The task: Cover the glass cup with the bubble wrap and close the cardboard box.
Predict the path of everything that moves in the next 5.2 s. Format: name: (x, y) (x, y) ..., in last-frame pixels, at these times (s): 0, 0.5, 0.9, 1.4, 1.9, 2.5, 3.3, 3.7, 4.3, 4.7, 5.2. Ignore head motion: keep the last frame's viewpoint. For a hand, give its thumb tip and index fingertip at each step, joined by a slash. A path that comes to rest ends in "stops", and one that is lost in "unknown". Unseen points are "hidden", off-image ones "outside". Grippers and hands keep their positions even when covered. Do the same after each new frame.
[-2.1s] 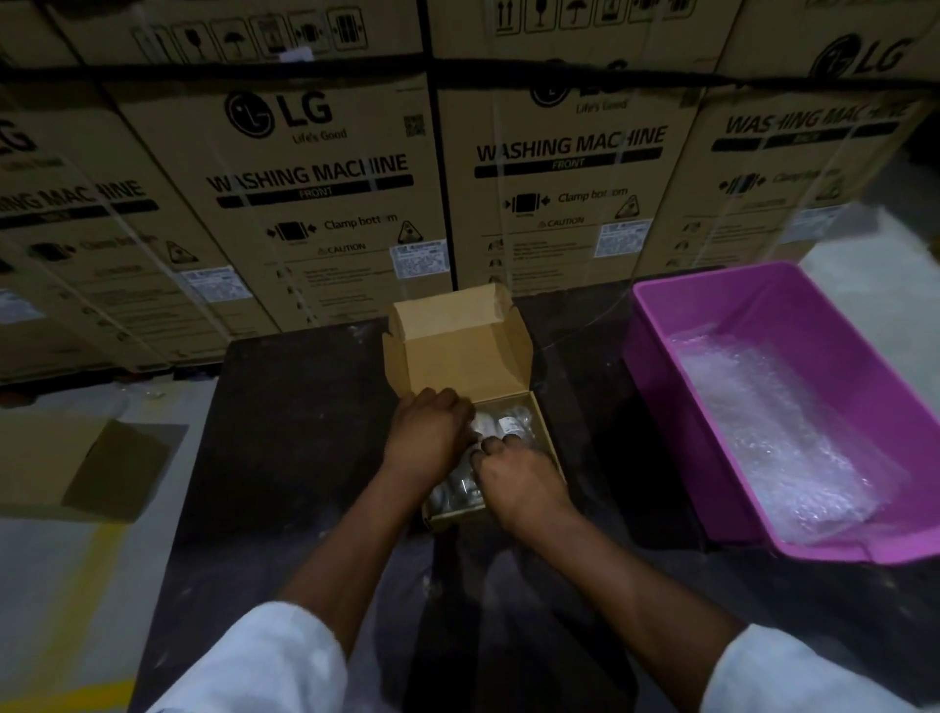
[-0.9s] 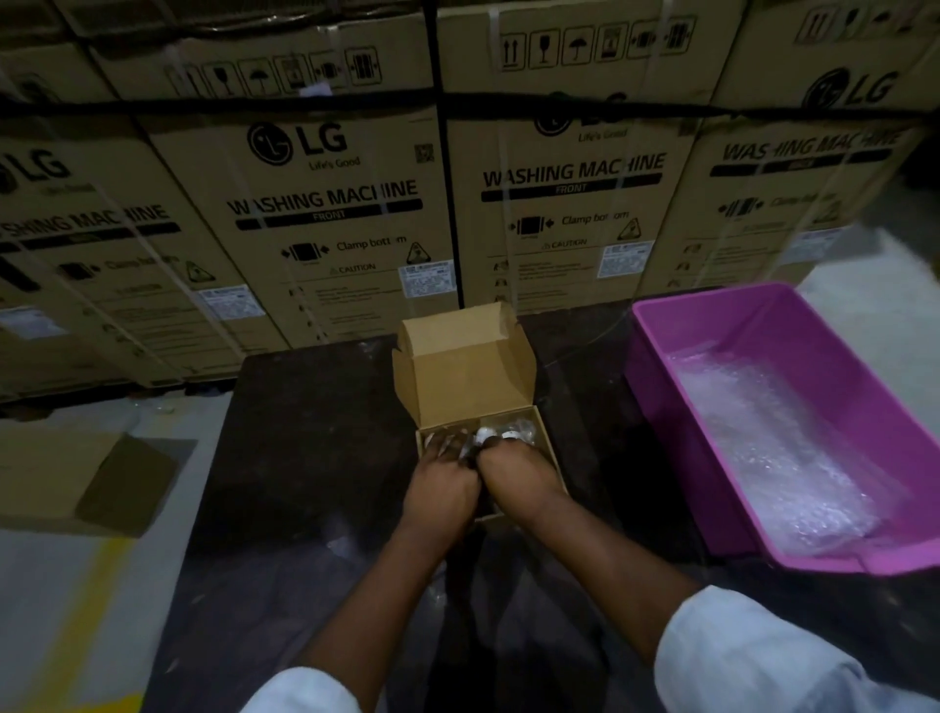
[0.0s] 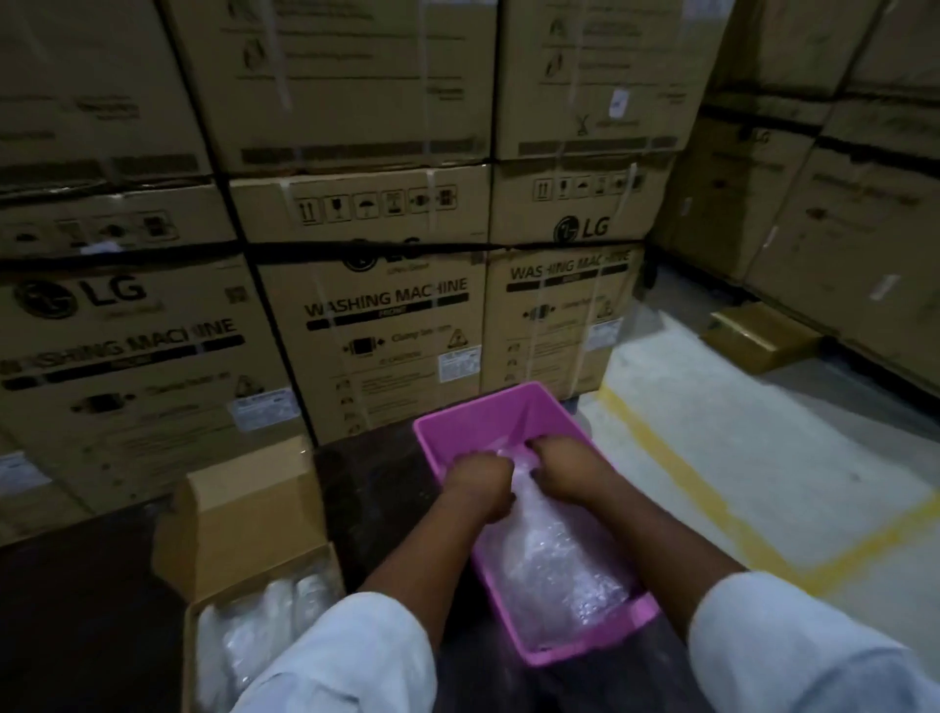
clear bubble wrap sheet: (546, 551) (535, 559) (542, 528) (538, 411) (409, 443) (125, 503) (237, 613) (269, 629) (260, 636) (278, 625) (282, 629)
left hand: (507, 489)/(502, 471) (488, 499)/(487, 486) (503, 463)/(496, 448) (464, 341)/(456, 333) (305, 382)/(228, 326) (5, 501)/outside (130, 648)/(116, 617) (167, 663)/(169, 642) (240, 660)/(248, 615) (264, 671)/(265, 613) (260, 678)/(260, 605)
right hand: (536, 468)/(531, 448) (526, 498)/(521, 495) (529, 465)/(527, 442) (583, 337)/(582, 342) (486, 390)/(526, 285) (312, 353)/(310, 351) (326, 549)/(341, 483) (343, 574)/(357, 514) (306, 622)/(278, 602) (318, 612)/(295, 572) (322, 610)/(291, 570)

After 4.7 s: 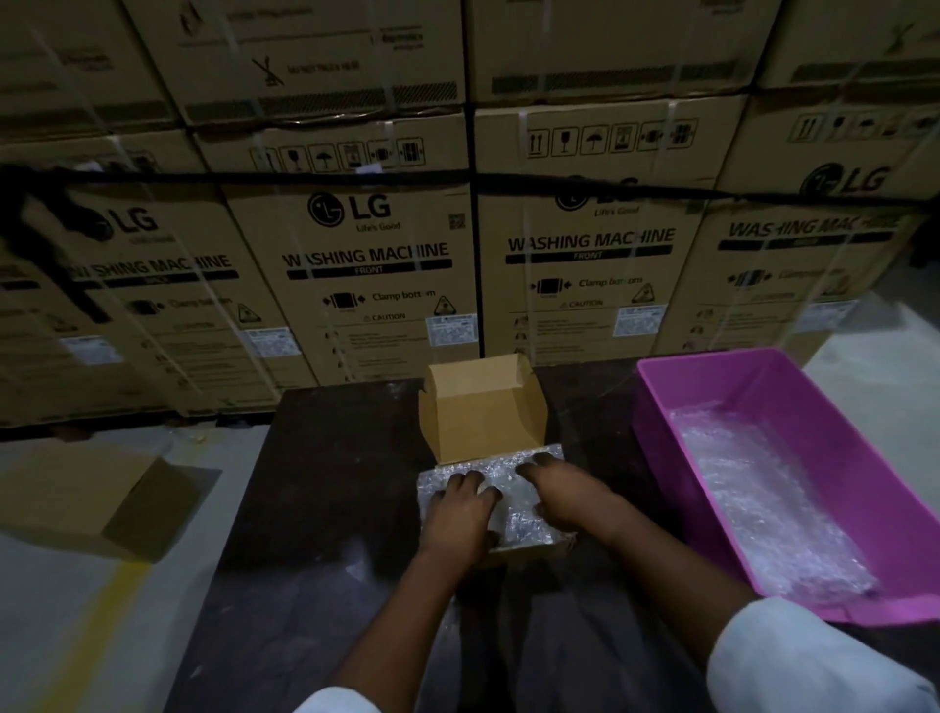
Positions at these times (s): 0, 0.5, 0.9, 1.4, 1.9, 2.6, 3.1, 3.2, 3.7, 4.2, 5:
left hand: (496, 529)/(495, 486) (489, 533)/(487, 480) (499, 526)/(499, 475) (454, 501)/(468, 480) (458, 531)/(481, 485) (456, 520)/(455, 471) (467, 530)/(466, 467) (459, 517)/(458, 471) (450, 519)/(461, 468) (456, 523)/(460, 479) (465, 532)/(467, 496)
right hand: (538, 500)/(518, 463) (538, 500)/(511, 461) (518, 499)/(508, 467) (551, 485)/(532, 479) (542, 502)/(506, 476) (553, 480)/(525, 458) (548, 497)/(511, 462) (551, 490)/(514, 452) (541, 530)/(503, 462) (535, 477)/(511, 449) (545, 518)/(494, 477)

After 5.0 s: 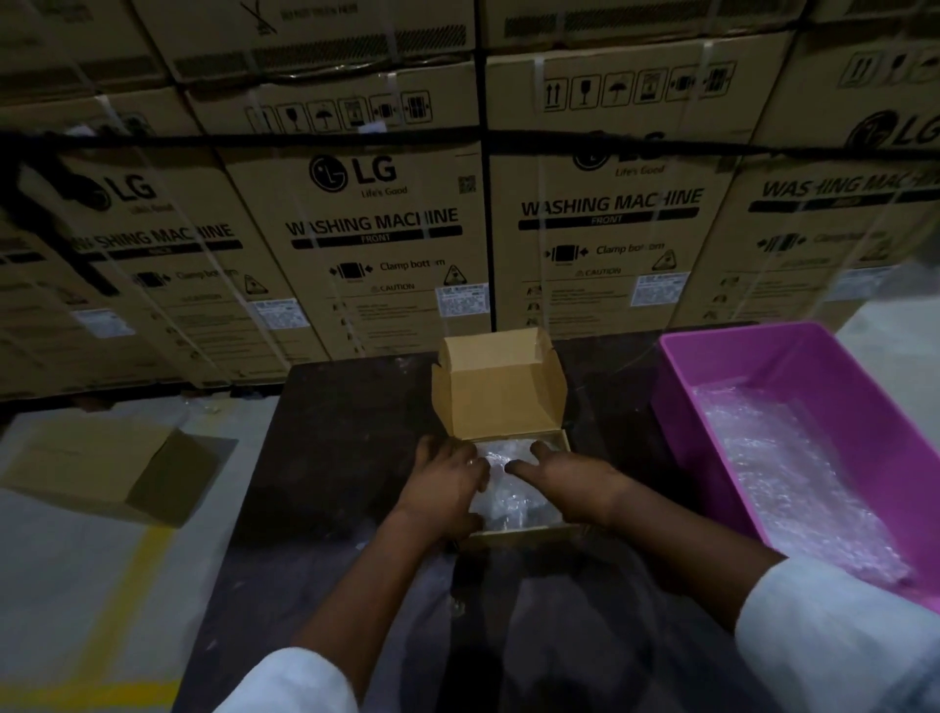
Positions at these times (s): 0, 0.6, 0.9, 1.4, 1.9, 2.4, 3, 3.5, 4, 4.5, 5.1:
clear bubble wrap sheet: (508, 487) (518, 485) (520, 484) (526, 485) (528, 484) (528, 485) (533, 487) (532, 484) (518, 482) stops
clear bubble wrap sheet: (793, 481) (793, 481) (793, 481) (793, 481) (793, 481) (793, 481) (793, 481) (793, 481) (793, 481) (790, 515) (780, 500)
left hand: (476, 514)/(478, 477) (465, 505)/(469, 455) (472, 505)/(479, 467) (509, 501)/(508, 451) (513, 505)/(510, 443) (508, 512)/(503, 446) (512, 510)/(514, 445) (516, 496)/(510, 445) (724, 407)/(711, 406) (802, 429)/(787, 426) (737, 465)/(729, 441)
right hand: (559, 500)/(507, 458) (562, 487)/(524, 448) (570, 492)/(539, 458) (550, 498)/(529, 446) (547, 503)/(538, 465) (551, 499)/(532, 448) (551, 508)/(521, 454) (563, 503)/(532, 443) (771, 393)/(767, 385) (762, 445)/(754, 434) (776, 432)/(784, 403)

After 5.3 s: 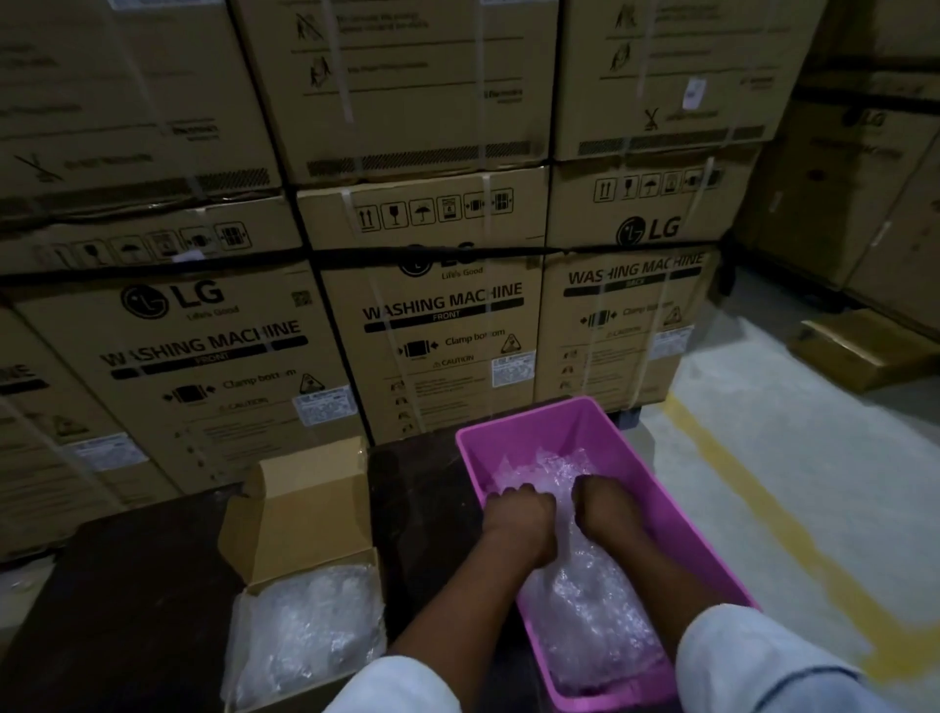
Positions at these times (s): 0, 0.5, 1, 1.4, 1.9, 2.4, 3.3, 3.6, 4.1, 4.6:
clear bubble wrap sheet: (576, 581) (580, 581) (593, 549) (569, 463) (380, 455) (254, 549) (217, 675) (274, 643) (299, 632) (301, 655)
left hand: (542, 532)/(538, 501) (545, 514)/(540, 488) (556, 422)/(553, 448) (502, 389)/(502, 372) (295, 434)/(350, 431) (198, 556)/(153, 416) (129, 571)/(128, 606) (201, 574)/(200, 589) (243, 600)/(222, 584) (291, 639)/(294, 568)
right hand: (579, 504)/(576, 499) (592, 509)/(585, 502) (592, 455)/(605, 461) (614, 404)/(601, 353) (481, 393)/(480, 377) (372, 431)/(405, 362) (318, 575)/(319, 523) (345, 569)/(375, 511) (361, 564)/(377, 502) (335, 591)/(320, 544)

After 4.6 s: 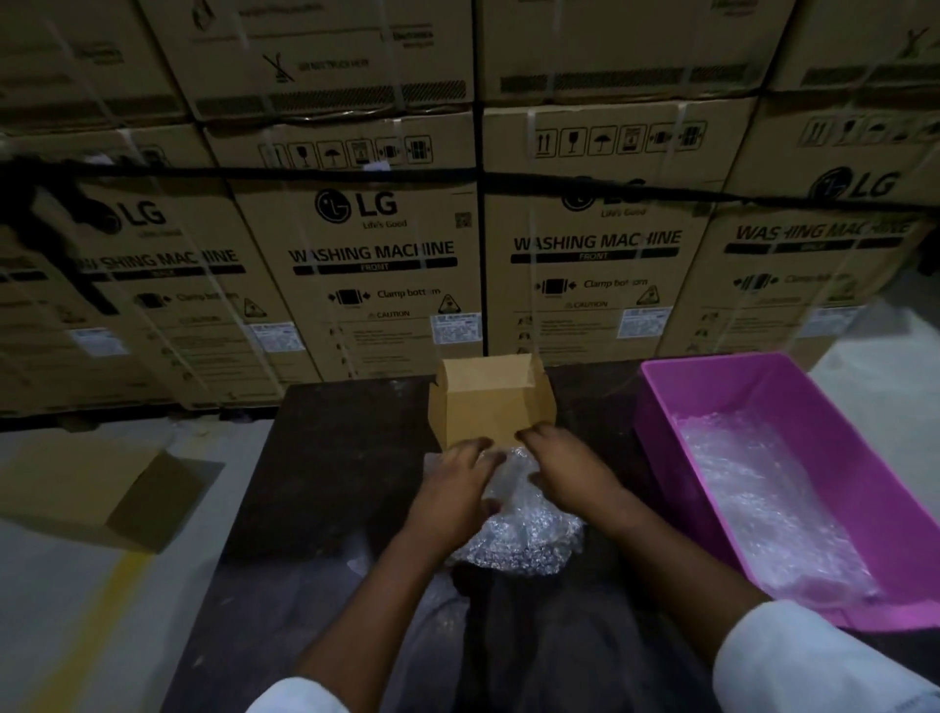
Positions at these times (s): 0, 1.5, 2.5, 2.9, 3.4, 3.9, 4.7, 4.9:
left hand: (499, 502)/(501, 447) (499, 527)/(505, 464) (469, 511)/(501, 471) (475, 526)/(504, 472) (478, 512)/(507, 470) (478, 514)/(511, 471) (455, 406)/(456, 400) (465, 369)/(458, 379)
right hand: (531, 475)/(518, 434) (522, 531)/(504, 468) (545, 523)/(493, 466) (536, 526)/(494, 463) (526, 511)/(495, 460) (531, 521)/(498, 464) (521, 432)/(515, 410) (520, 384)/(516, 377)

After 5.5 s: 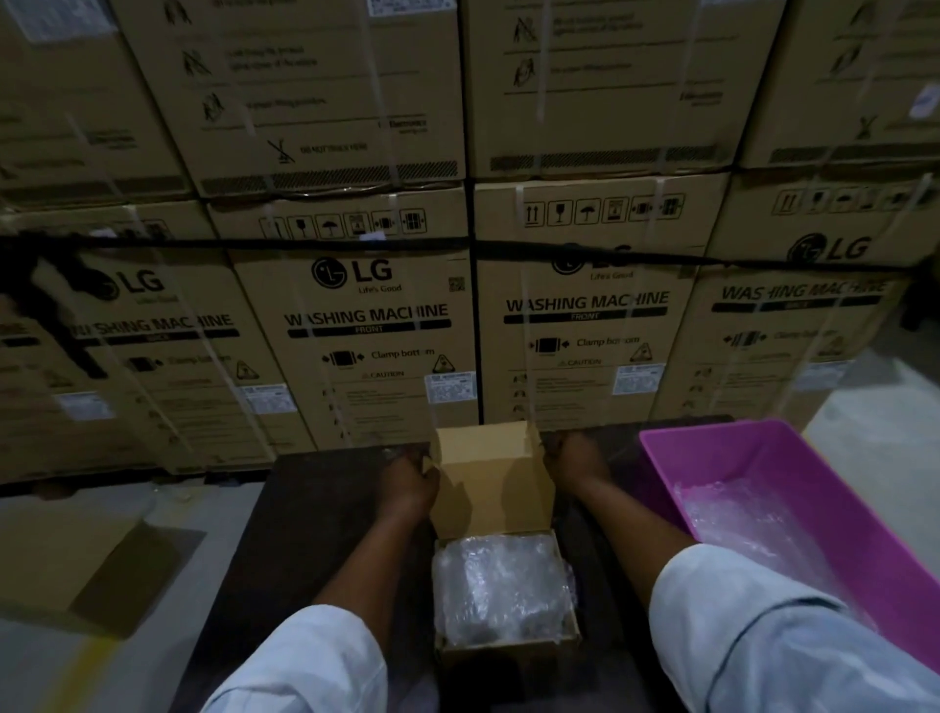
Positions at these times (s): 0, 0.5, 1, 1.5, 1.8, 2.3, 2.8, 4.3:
small cardboard box with hinged lid: (495, 526) (497, 529) (497, 525) (498, 531) (499, 552) (507, 593) (508, 595) (510, 602)
left hand: (434, 470)/(430, 455) (438, 436)/(456, 460) (412, 424)/(450, 447) (407, 428)/(444, 461) (445, 483)/(445, 497) (452, 534)/(455, 550) (453, 497)/(440, 527) (453, 582)/(442, 592)
right hand: (544, 452)/(546, 461) (534, 426)/(530, 437) (548, 405)/(525, 423) (548, 414)/(526, 447) (533, 466)/(541, 479) (540, 516)/(546, 530) (533, 522)/(544, 539) (553, 559)/(560, 571)

